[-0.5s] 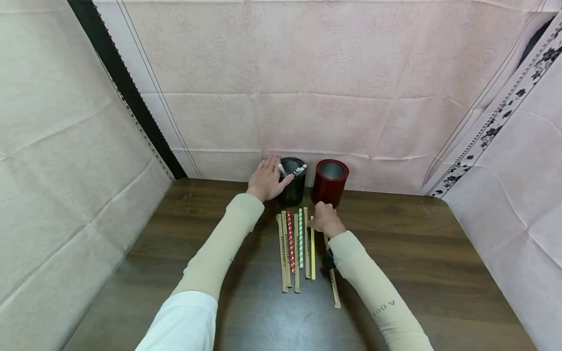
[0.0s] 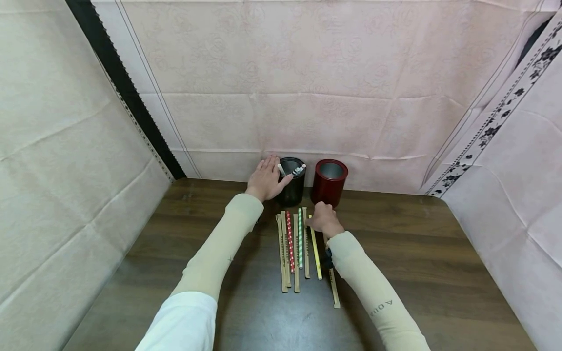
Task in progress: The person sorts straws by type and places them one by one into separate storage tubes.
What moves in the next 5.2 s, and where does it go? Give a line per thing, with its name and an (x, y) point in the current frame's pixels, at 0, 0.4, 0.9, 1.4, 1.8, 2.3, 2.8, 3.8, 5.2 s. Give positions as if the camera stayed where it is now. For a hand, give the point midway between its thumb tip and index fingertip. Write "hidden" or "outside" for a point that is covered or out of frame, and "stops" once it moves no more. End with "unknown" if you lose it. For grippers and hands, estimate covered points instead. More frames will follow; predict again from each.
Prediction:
yellow straw: (315, 248) (319, 245) (323, 239) (325, 225) (329, 207) (332, 175) (321, 148) (297, 144) (292, 169)
right hand: (307, 223) (314, 219) (319, 212) (319, 196) (325, 179) (332, 148) (325, 127) (302, 128) (313, 159)

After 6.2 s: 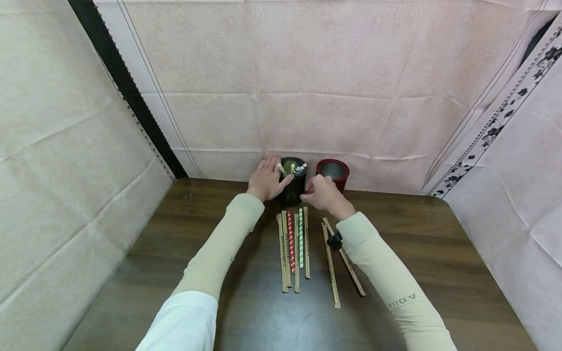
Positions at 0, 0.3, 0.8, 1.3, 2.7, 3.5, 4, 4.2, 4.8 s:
green and white striped straw: (301, 239) (301, 239) (301, 239) (301, 241) (306, 241) (310, 224) (310, 194) (312, 179) (315, 139)
right hand: (301, 194) (299, 207) (296, 213) (298, 215) (304, 211) (305, 194) (311, 167) (315, 154) (326, 116)

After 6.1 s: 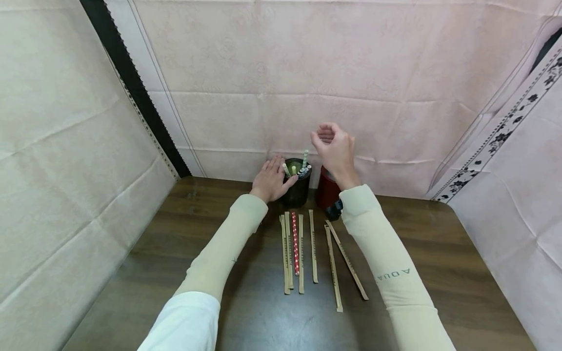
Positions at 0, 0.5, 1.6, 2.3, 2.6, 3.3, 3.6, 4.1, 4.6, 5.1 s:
red straw with white pattern: (296, 244) (296, 244) (296, 244) (296, 244) (296, 244) (294, 243) (297, 243) (299, 242) (301, 239) (305, 237)
right hand: (313, 130) (316, 141) (307, 183) (294, 208) (293, 218) (294, 222) (293, 221) (294, 220) (296, 218) (299, 215)

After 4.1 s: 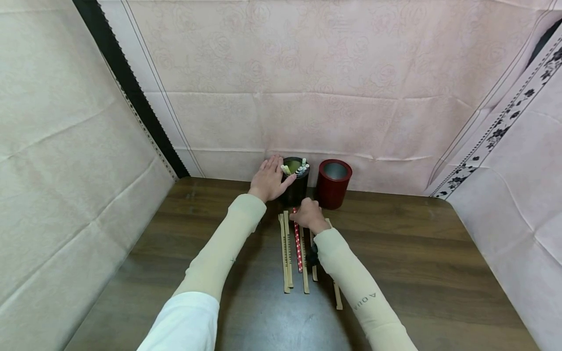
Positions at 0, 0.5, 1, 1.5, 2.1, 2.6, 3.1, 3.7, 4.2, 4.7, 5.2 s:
red straw with white pattern: (298, 241) (300, 238) (304, 236) (309, 229) (319, 205) (316, 160) (308, 127) (298, 142) (283, 163) hidden hidden
right hand: (293, 219) (295, 217) (297, 214) (302, 205) (309, 175) (313, 128) (312, 104) (300, 124) (305, 132) (336, 137) (342, 160)

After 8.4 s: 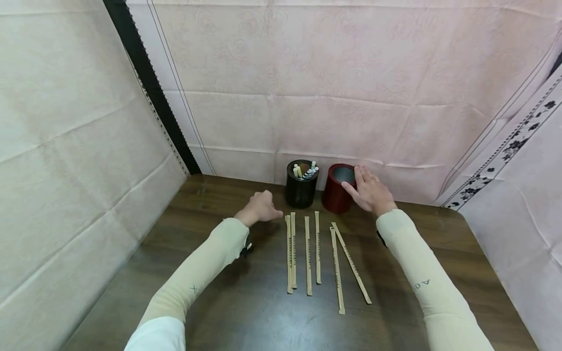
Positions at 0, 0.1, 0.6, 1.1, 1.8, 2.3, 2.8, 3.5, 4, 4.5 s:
brown paper-wrapped straw: (289, 254) (289, 254) (289, 254) (290, 254) (288, 253) (287, 241) (286, 212) (311, 154) (331, 139) (335, 148)
left hand: (274, 212) (276, 215) (282, 226) (286, 229) (286, 227) (284, 216) (283, 187) (303, 135) (325, 123) (329, 132)

